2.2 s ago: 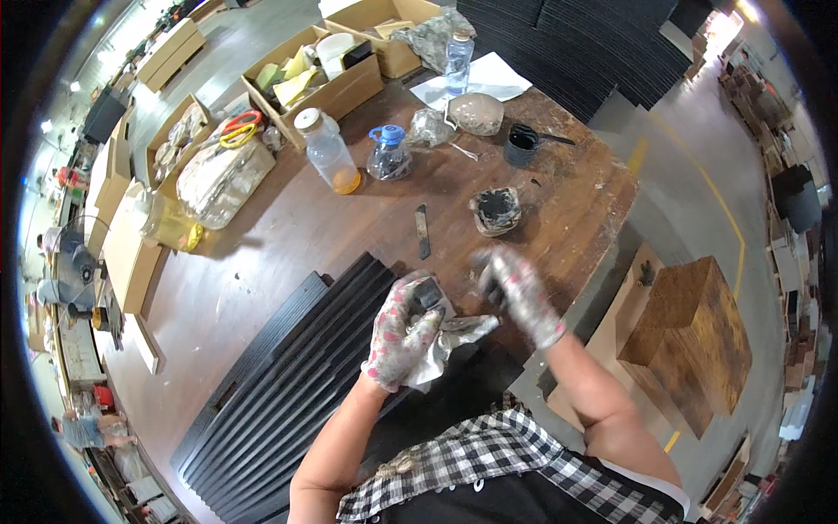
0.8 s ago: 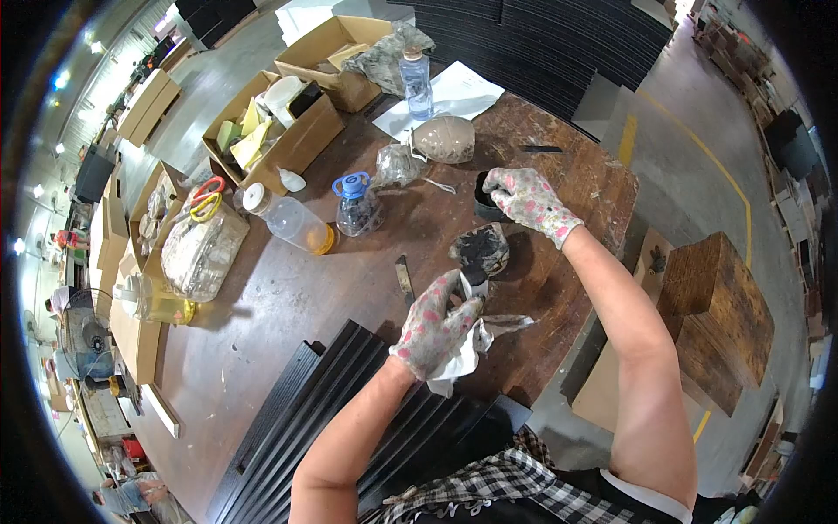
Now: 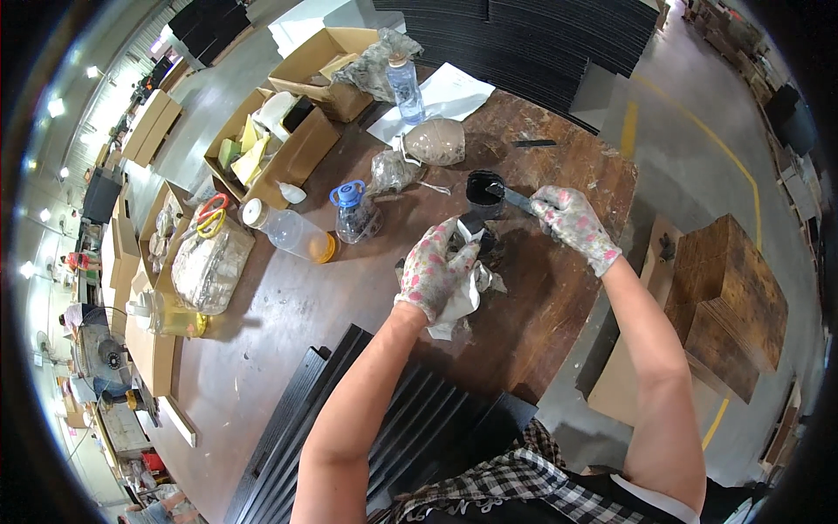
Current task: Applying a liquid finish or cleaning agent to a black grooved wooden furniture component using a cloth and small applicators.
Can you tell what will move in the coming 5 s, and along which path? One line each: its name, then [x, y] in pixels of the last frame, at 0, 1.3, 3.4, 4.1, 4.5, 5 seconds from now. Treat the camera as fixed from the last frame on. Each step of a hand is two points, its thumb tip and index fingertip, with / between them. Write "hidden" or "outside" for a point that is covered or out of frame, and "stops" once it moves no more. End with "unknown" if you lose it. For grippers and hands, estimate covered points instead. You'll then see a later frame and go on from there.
small white applicator block with black pad: [470, 228] [462, 254] [456, 286] [450, 299] stops
stained white cloth: [461, 300] [460, 317] [440, 360] [452, 358] [442, 362] [437, 365]
flat metal spatula with black coating: [513, 198] [509, 242] [491, 291] [507, 287] [477, 302] [489, 291]
left hand: [473, 251]/[459, 227] [463, 278]/[462, 252] [453, 316]/[441, 291] [452, 321]/[444, 284] [449, 321]/[435, 294] [446, 327]/[431, 301]
right hand: [533, 211]/[530, 207] [531, 251]/[524, 248] [524, 305]/[519, 293] [531, 287]/[518, 279] [518, 313]/[508, 300] [525, 302]/[517, 291]

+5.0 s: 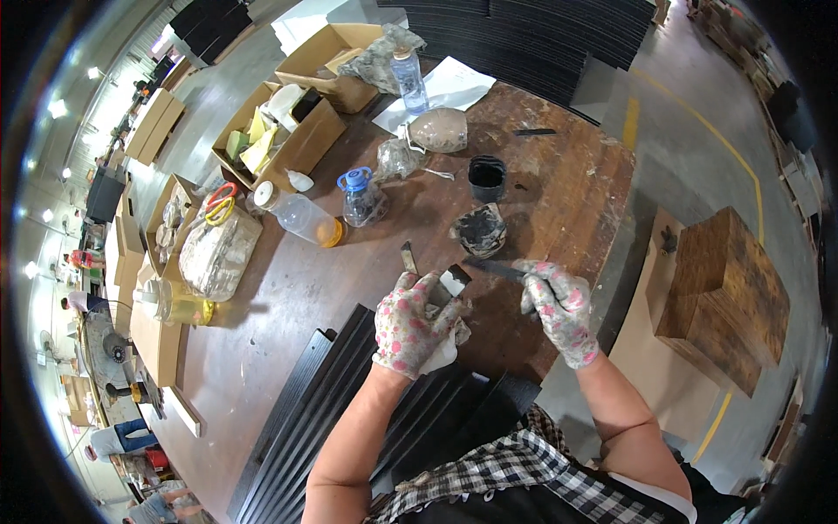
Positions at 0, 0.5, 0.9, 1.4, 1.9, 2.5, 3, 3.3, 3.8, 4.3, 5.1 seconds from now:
small white applicator block with black pad: [453, 280] [410, 276] [424, 317] [414, 360] [439, 402] [411, 465] [447, 457] [451, 460] [443, 432] [399, 434] [379, 441]
stained white cloth: [444, 343] [440, 327] [450, 369] [440, 424] outside outside outside stops
flat metal spatula with black coating: [494, 269] [519, 245] [498, 171] [493, 182] stops
long black wooden panel with slot: [495, 415] [495, 415] [495, 415] [495, 415] [445, 463] [459, 447] [406, 490] [393, 490] stops
left hand: [453, 305]/[438, 280] [426, 301]/[417, 271] [431, 335]/[429, 307] [419, 387]/[418, 341] [409, 517]/[407, 518] [410, 517]/[385, 513] outside/[362, 512] outside/[347, 511] [380, 522]/[337, 514] stops
right hand: [529, 279]/[521, 269] [541, 247]/[529, 240] [509, 160]/[511, 148] [437, 357]/[422, 342] [454, 407]/[434, 385] [418, 468]/[401, 455] [461, 461]/[439, 441] [457, 466]/[445, 446] [451, 440]/[442, 415] [403, 437]/[391, 424] [382, 444]/[370, 435]

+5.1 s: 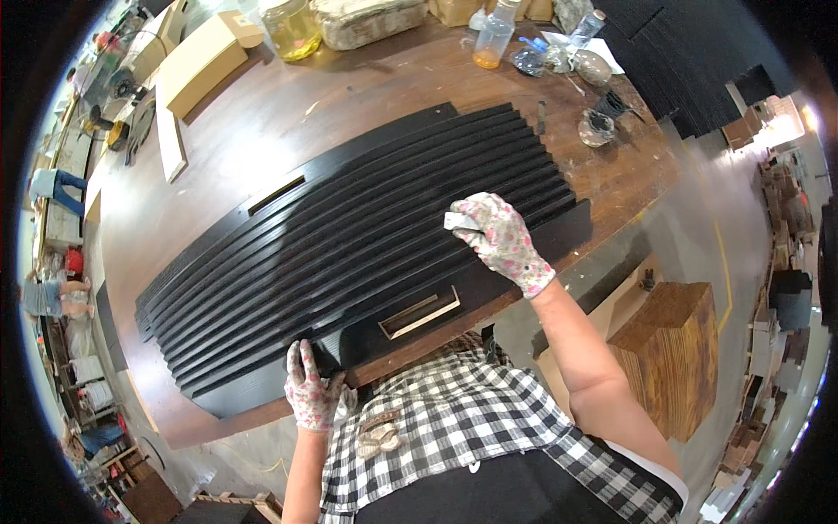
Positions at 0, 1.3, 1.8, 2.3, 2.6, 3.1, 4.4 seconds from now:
small white applicator block with black pad: [461, 223] [508, 197] [351, 274] [224, 341] [172, 377] [169, 402] [506, 217]
stained white cloth: [344, 401] [344, 401] [315, 412] [301, 416] [289, 431] hidden [283, 420]
left hand: [339, 377]/[302, 341] [341, 375]/[303, 341] [306, 380]/[284, 366] [294, 389]/[279, 379] [280, 406]/[267, 391] unknown
right hand: [458, 231]/[458, 210] [507, 203]/[509, 187] [352, 283]/[347, 265] [229, 348]/[214, 334] [178, 382]/[166, 371] [176, 407]/[161, 397] [506, 226]/[508, 206]

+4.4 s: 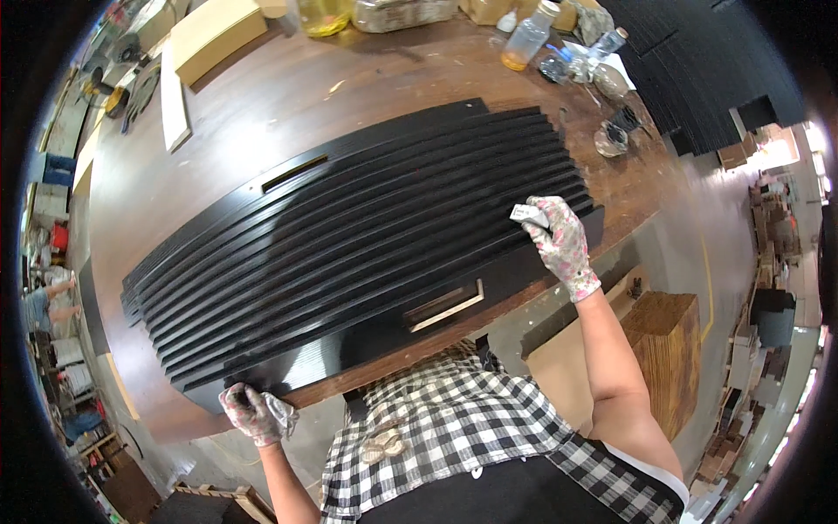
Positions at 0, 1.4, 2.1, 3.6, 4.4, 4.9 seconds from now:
small white applicator block with black pad: [528, 215] [486, 247] [196, 376] [614, 198] [620, 201] [487, 259]
stained white cloth: [280, 414] [295, 410] [332, 422] [296, 416] [299, 422] [295, 415]
left hand: [245, 390]/[240, 386] [257, 386]/[249, 380] [328, 402]/[318, 377] [260, 395]/[256, 388] [257, 393]/[251, 386] [271, 392]/[266, 382]
right hand: [527, 223]/[531, 204] [479, 250]/[489, 230] [200, 382]/[184, 363] [611, 198]/[620, 195] [614, 198]/[623, 196] [485, 261]/[495, 249]

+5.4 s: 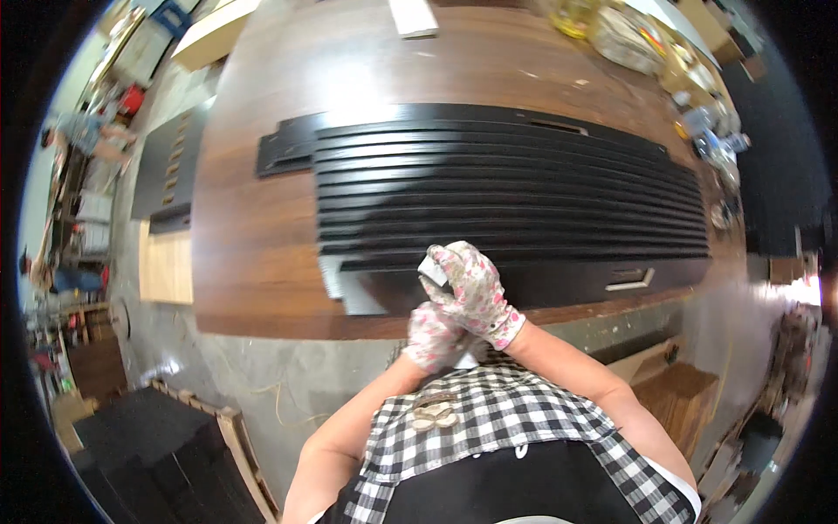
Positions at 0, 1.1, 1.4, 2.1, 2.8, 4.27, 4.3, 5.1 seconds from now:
small white applicator block with black pad: [433, 271] [366, 253] [385, 254] [584, 253] [574, 214] [642, 220] [649, 222] [691, 218]
stained white cloth: [469, 354] [485, 352] [473, 357] [466, 348] [466, 349] [448, 344] [449, 343] [430, 347]
left hand: [470, 332]/[468, 308] [496, 323]/[504, 298] [481, 331]/[484, 310] [466, 329]/[469, 313] [460, 328]/[466, 310] [426, 316]/[429, 305] [424, 316]/[426, 306] [399, 315]/[395, 313]
right hand: [428, 279]/[435, 250] [367, 265]/[357, 237] [390, 266]/[384, 242] [568, 261]/[577, 241] [573, 224]/[579, 202] [638, 227]/[645, 212] [646, 228]/[652, 213] [689, 219]/[693, 214]

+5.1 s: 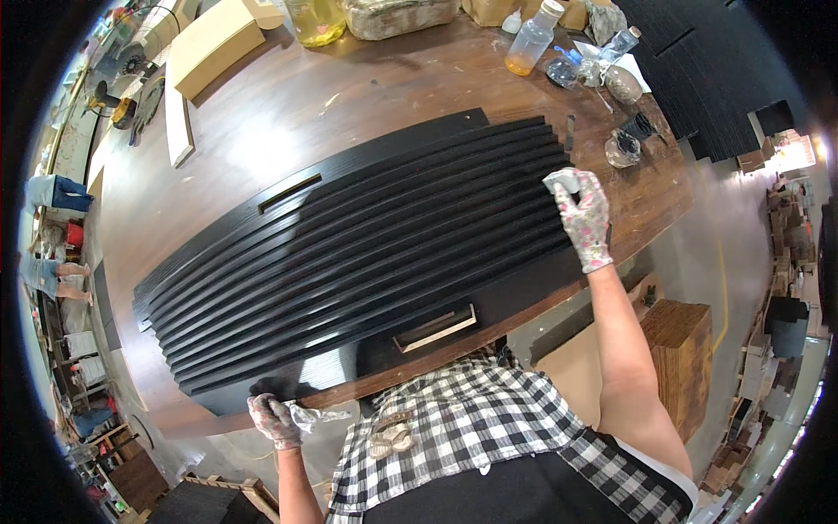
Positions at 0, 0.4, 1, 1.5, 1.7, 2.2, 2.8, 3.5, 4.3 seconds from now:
small white applicator block with black pad: [560, 181] [305, 283] [561, 179] [430, 230] [316, 277] [156, 353] [195, 335] [629, 141] [632, 151]
stained white cloth: [309, 417] [315, 415] [313, 414] [314, 416] [319, 416] [332, 421] [337, 416] [345, 399] [342, 404]
left hand: [271, 400]/[270, 398] [281, 398]/[278, 395] [274, 400]/[272, 397] [280, 399]/[280, 396] [291, 397]/[287, 392] [318, 394]/[309, 387] [314, 395]/[307, 387] [300, 378]/[302, 379] [304, 370]/[298, 351]
right hand: [557, 185]/[561, 175] [325, 285]/[325, 265] [555, 181]/[564, 173] [444, 226]/[454, 209] [350, 264]/[354, 247] [198, 336]/[189, 321] [260, 324]/[244, 289] [629, 139]/[636, 134] [352, 421]/[308, 380]

